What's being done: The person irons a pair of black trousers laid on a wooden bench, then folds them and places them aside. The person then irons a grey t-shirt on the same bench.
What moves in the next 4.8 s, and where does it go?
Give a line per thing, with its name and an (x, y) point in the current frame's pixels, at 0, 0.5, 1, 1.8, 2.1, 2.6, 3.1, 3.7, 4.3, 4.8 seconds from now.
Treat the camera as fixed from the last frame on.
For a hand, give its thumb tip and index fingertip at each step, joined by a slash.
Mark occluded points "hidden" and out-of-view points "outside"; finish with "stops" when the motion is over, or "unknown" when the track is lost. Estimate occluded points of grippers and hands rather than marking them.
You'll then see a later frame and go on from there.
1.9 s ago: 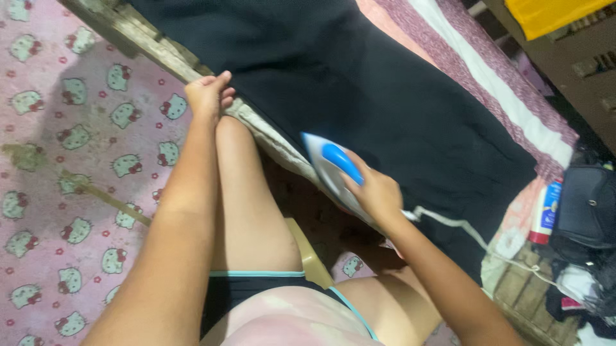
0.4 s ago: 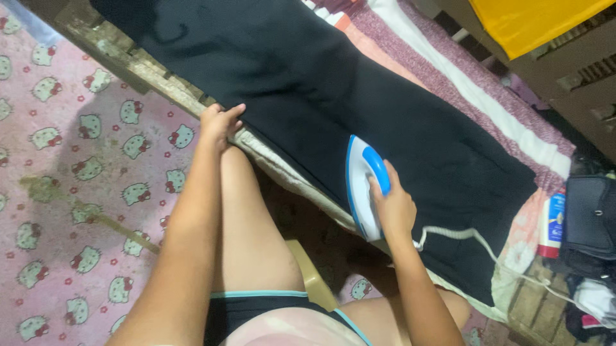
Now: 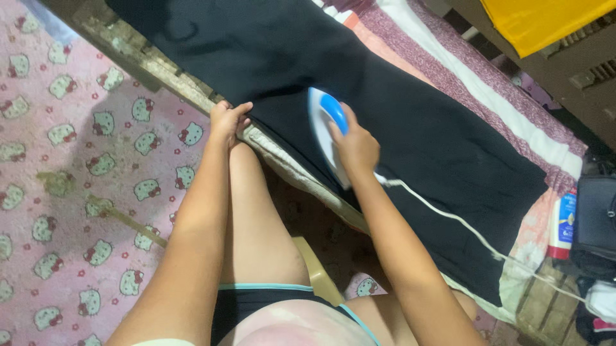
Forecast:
blue and white clothes iron: (329, 133) (399, 202) (358, 144) (437, 191) (405, 138) (389, 141) (377, 81) (360, 76) (442, 173) (441, 134)
black trousers: (342, 101) (331, 109) (322, 104) (338, 105) stops
left hand: (250, 105)/(241, 106) (251, 101)/(242, 100) (248, 98)/(236, 102) (307, 126)/(293, 97) (303, 129)/(295, 105) stops
right hand: (328, 122)/(342, 103) (404, 195)/(423, 179) (363, 138)/(379, 118) (447, 185)/(467, 173) (412, 130)/(431, 111) (395, 130)/(409, 108) (379, 63)/(394, 41) (362, 58)/(376, 41) (452, 161)/(471, 149) (449, 117)/(470, 105)

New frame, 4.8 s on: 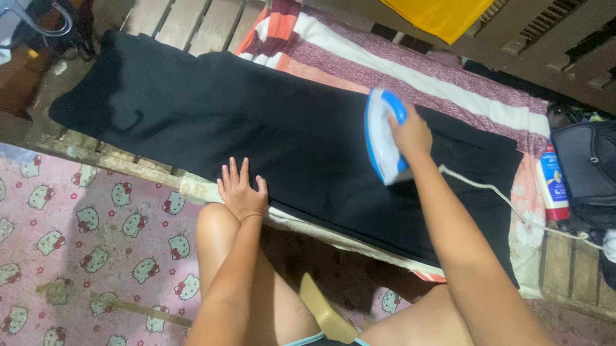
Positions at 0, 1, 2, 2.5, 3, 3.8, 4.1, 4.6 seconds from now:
blue and white clothes iron: (387, 135) (321, 153) (450, 161) (378, 150) (484, 174) (452, 186) (510, 227) (550, 252)
right hand: (387, 117)/(403, 100) (319, 143)/(328, 122) (457, 142)/(479, 134) (381, 137)/(396, 119) (496, 156)/(520, 150) (459, 171)/(479, 162) (522, 207)/(549, 201) (560, 245)/(585, 237)

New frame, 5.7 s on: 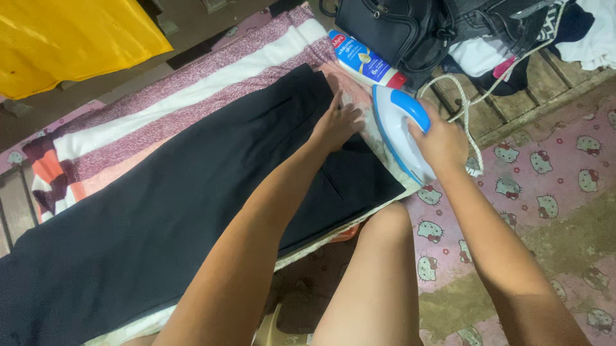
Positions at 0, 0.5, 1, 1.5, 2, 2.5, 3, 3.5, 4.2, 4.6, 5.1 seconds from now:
blue and white clothes iron: (402, 131) (399, 133) (372, 141) (344, 124) (341, 115) (359, 145) (313, 136) (329, 169) (489, 108) (402, 93) (262, 179)
black trousers: (188, 207) (178, 200) (181, 218) (185, 217) (185, 210) (183, 215) (183, 217) (173, 228) (184, 222) (184, 212) (184, 212)
left hand: (345, 136)/(359, 123) (317, 150)/(320, 149) (295, 155)/(292, 151) (302, 158)/(280, 112) (305, 158)/(280, 110) (297, 158)/(270, 128) (284, 169)/(268, 158) (208, 278)/(177, 268) (396, 168)/(397, 159) (205, 245)/(184, 240) (131, 280)/(104, 303)
right hand: (406, 123)/(421, 100) (404, 126)/(418, 104) (374, 143)/(373, 115) (336, 113)/(339, 89) (332, 104)/(338, 79) (358, 142)/(354, 116) (313, 137)/(307, 111) (331, 170)/(325, 145) (500, 104)/(521, 73) (406, 95)/(416, 57) (257, 172)/(254, 147)

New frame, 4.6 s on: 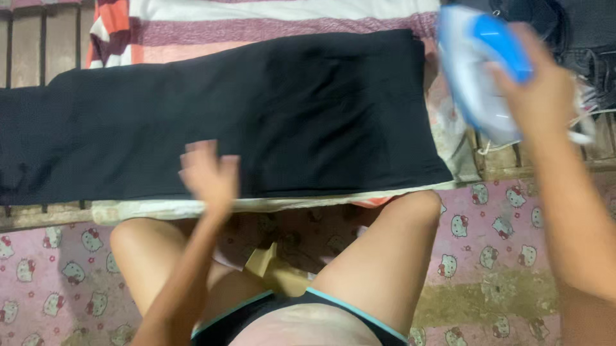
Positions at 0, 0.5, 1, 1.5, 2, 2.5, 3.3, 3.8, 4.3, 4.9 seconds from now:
blue and white clothes iron: (484, 72) (308, 118) (392, 102) (401, 84) (417, 106) (254, 148) (335, 166) (195, 192) (234, 197) (191, 200)
black trousers: (217, 123) (217, 123) (217, 123) (217, 123) (217, 123) (204, 120) (213, 129) (211, 124) (202, 138) (211, 126)
left hand: (235, 162)/(214, 150) (145, 175)/(113, 187) (142, 174)/(110, 185) (144, 172)/(112, 182) (147, 174)/(113, 187) (116, 184)/(108, 193) (97, 190)/(98, 198) (108, 189)/(109, 196) (94, 190)/(99, 197) (100, 188)/(106, 195)
right hand: (487, 75)/(515, 39) (307, 109)/(311, 84) (396, 95)/(407, 71) (402, 71)/(420, 52) (417, 95)/(432, 72) (254, 151)/(245, 127) (346, 170)/(337, 143) (198, 195)/(187, 170) (240, 196)/(230, 173) (196, 201)/(184, 176)

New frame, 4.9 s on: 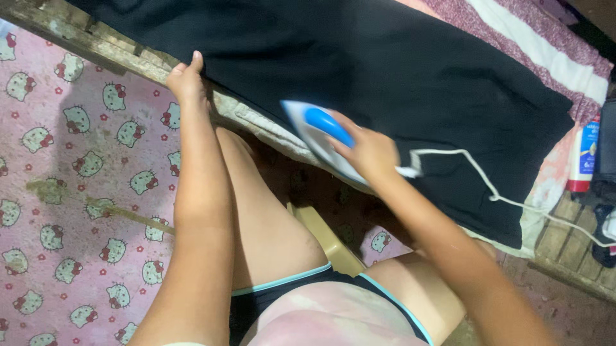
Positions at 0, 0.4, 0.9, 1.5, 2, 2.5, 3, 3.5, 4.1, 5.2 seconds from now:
blue and white clothes iron: (323, 137) (333, 152) (342, 123) (355, 110) (444, 129) (445, 119) (375, 67) (489, 126) (396, 67) (374, 62)
black trousers: (322, 69) (318, 70) (314, 68) (308, 58) (309, 62) (305, 61) (301, 60) (305, 61) (309, 60) (304, 62)
left hand: (197, 52)/(198, 64) (190, 50)/(192, 61) (194, 54)/(192, 69) (214, 52)/(201, 66) (209, 56)/(198, 59) (206, 55)/(196, 60) stops
right hand: (329, 142)/(333, 113) (342, 158)/(347, 131) (345, 120)/(359, 94) (362, 105)/(379, 81) (452, 119)/(477, 105) (460, 104)/(479, 93) (384, 47)/(403, 28) (505, 108)/(530, 100) (407, 48)/(428, 32) (385, 40)/(405, 20)

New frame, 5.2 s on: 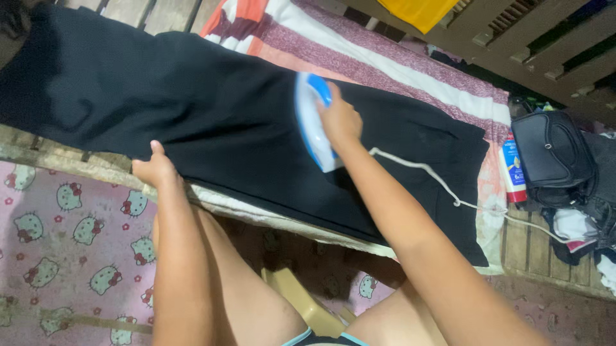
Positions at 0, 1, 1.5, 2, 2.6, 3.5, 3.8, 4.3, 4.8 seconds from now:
blue and white clothes iron: (317, 120) (320, 126) (443, 167) (353, 158) (429, 174) (447, 193) (450, 193) (414, 196) (422, 202)
left hand: (155, 139)/(146, 141) (155, 135)/(147, 138) (155, 134)/(145, 134) (152, 132)/(145, 135) (146, 133)/(139, 134) stops
right hand: (321, 102)/(336, 83) (325, 112)/(339, 94) (448, 153)/(469, 144) (361, 150)/(378, 132) (437, 165)/(459, 153) (463, 179)/(484, 178) (465, 181)/(486, 179) (425, 188)/(441, 177) (434, 193)/(450, 186)

